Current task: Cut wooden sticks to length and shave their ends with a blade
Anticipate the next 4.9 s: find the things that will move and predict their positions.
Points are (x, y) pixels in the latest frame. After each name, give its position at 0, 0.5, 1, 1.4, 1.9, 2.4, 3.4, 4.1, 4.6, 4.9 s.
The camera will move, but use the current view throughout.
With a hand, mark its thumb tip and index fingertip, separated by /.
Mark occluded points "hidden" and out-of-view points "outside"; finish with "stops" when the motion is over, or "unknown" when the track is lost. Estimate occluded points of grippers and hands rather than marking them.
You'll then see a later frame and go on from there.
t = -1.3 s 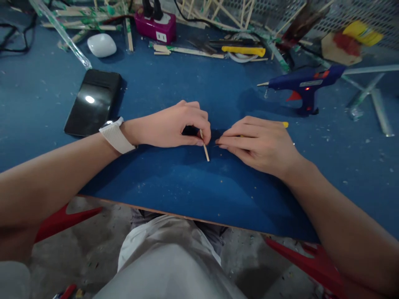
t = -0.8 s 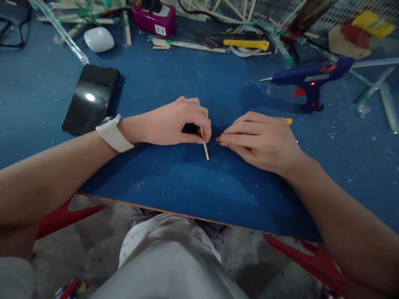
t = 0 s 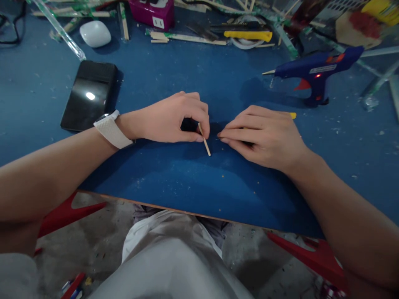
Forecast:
short wooden stick: (204, 140) (223, 132) (220, 133) (219, 136) (219, 137) (218, 139) (225, 137) (209, 109) (209, 102) (209, 98)
yellow utility knife: (292, 115) (296, 130) (296, 130) (296, 130) (296, 130) (296, 130) (296, 130) (296, 130) (253, 136) (252, 130)
left hand: (206, 137)/(202, 141) (227, 129)/(216, 134) (225, 131)/(206, 140) (224, 135)/(209, 145) (218, 138)/(207, 149) (216, 140)/(207, 150) (226, 134)/(218, 143) (213, 109)/(215, 116) (209, 103)/(209, 114) (205, 96)/(212, 109)
right hand: (222, 135)/(216, 137) (221, 136)/(216, 135) (221, 135)/(216, 139) (221, 137)/(212, 143) (220, 139)/(213, 146) (220, 142)/(216, 150) (228, 137)/(217, 143) (265, 240)/(228, 206) (228, 140)/(223, 132) (229, 130)/(221, 123)

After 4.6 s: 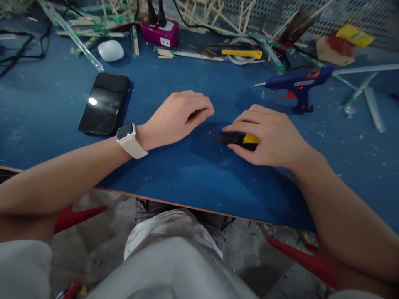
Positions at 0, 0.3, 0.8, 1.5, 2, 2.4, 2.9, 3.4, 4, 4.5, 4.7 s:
short wooden stick: (210, 109) (210, 106) (223, 131) (220, 152) (221, 158) (223, 159) (226, 161) (227, 162) (235, 173) (235, 179) (234, 177)
yellow utility knife: (248, 139) (248, 133) (247, 143) (236, 158) (238, 164) (241, 167) (248, 169) (246, 170) (287, 154) (291, 170) (292, 169)
left hand: (210, 110)/(210, 119) (206, 104)/(212, 115) (223, 135)/(222, 138) (223, 151)/(214, 156) (223, 154)/(207, 165) (226, 156)/(202, 172) (232, 160)/(223, 159) (233, 165)/(222, 162) (241, 178)/(229, 183) (237, 175)/(226, 182) (235, 177)/(223, 179)
right hand: (226, 142)/(222, 135) (227, 134)/(220, 128) (224, 144)/(217, 130) (227, 169)/(214, 154) (231, 177)/(218, 165) (233, 180)/(215, 167) (245, 194)/(218, 164) (244, 191)/(216, 166) (265, 177)/(239, 153) (228, 166)/(227, 162) (226, 167)/(229, 161)

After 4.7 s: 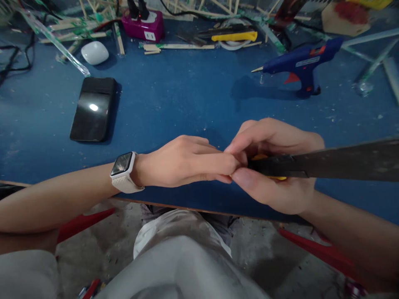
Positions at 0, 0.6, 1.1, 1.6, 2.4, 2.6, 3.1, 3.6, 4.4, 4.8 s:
short wooden stick: (231, 176) (233, 179) (233, 180) (232, 176) (227, 135) (230, 151) (226, 155) (224, 155) (219, 151) (220, 152)
yellow utility knife: (292, 166) (300, 155) (302, 153) (300, 157) (253, 145) (243, 159) (239, 164) (240, 164) (239, 160) (239, 160)
left hand: (231, 176)/(221, 178) (236, 182)/(230, 193) (236, 188)/(227, 196) (235, 188)/(224, 192) (225, 139)/(219, 145) (226, 160)/(219, 157) (225, 166)/(216, 161) (220, 161)/(213, 160) (212, 149)/(201, 156) (213, 151)/(200, 160)
right hand: (219, 166)/(222, 160) (217, 155)/(236, 163) (216, 166)/(234, 165) (224, 148)/(221, 157) (239, 168)/(226, 147) (232, 175)/(222, 154) (233, 176)/(219, 161) (238, 176)/(218, 161) (229, 173)/(214, 158) (227, 172)/(218, 162)

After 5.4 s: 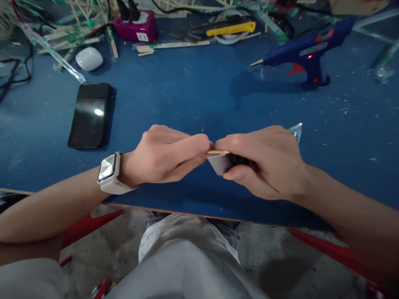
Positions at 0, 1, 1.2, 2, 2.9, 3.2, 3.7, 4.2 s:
short wooden stick: (216, 152) (217, 154) (217, 154) (218, 154) (219, 159) stops
left hand: (208, 151)/(198, 157) (215, 161)/(202, 160) (212, 156)/(203, 160) (211, 153)/(211, 156) (211, 162)/(214, 159) (211, 161)/(211, 160) (213, 161)/(213, 159) (214, 166)/(212, 163)
right hand: (224, 177)/(214, 163) (222, 183)/(218, 167) (221, 183)/(218, 168) (222, 181)/(220, 168) (226, 194)/(220, 172) (225, 193)/(223, 173) (225, 182)/(220, 174) (226, 185)/(221, 175)

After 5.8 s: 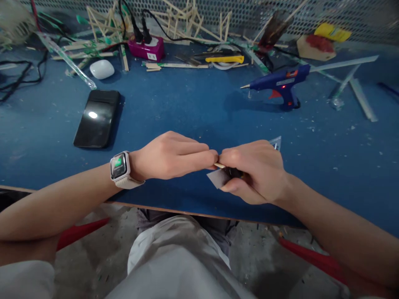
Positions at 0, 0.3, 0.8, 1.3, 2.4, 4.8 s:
yellow utility knife: (233, 174) (235, 169) (243, 172) (237, 202) (214, 179) (187, 175)
left hand: (213, 164)/(206, 163) (213, 160)/(203, 163) (208, 139)/(209, 140) (211, 143)/(202, 149) (209, 146)/(206, 150) unknown
right hand: (221, 189)/(217, 176) (225, 181)/(227, 175) (198, 178)/(208, 145) (196, 232)/(192, 221) (187, 185)/(185, 171) (172, 162)/(146, 151)

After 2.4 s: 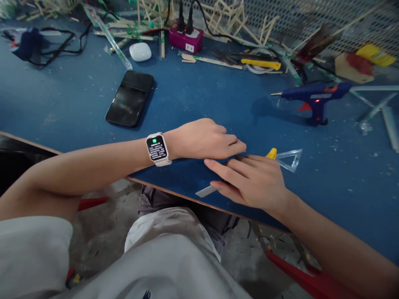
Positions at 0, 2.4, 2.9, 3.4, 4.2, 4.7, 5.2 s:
yellow utility knife: (234, 176) (207, 167) (201, 171) (261, 166) (261, 156) (264, 153) (265, 155)
right hand: (207, 177)/(204, 164) (195, 152)/(172, 137) (199, 153)/(167, 141) (219, 149)/(227, 153) (234, 146)/(241, 150) (241, 144)/(244, 148) (239, 141)/(238, 146)

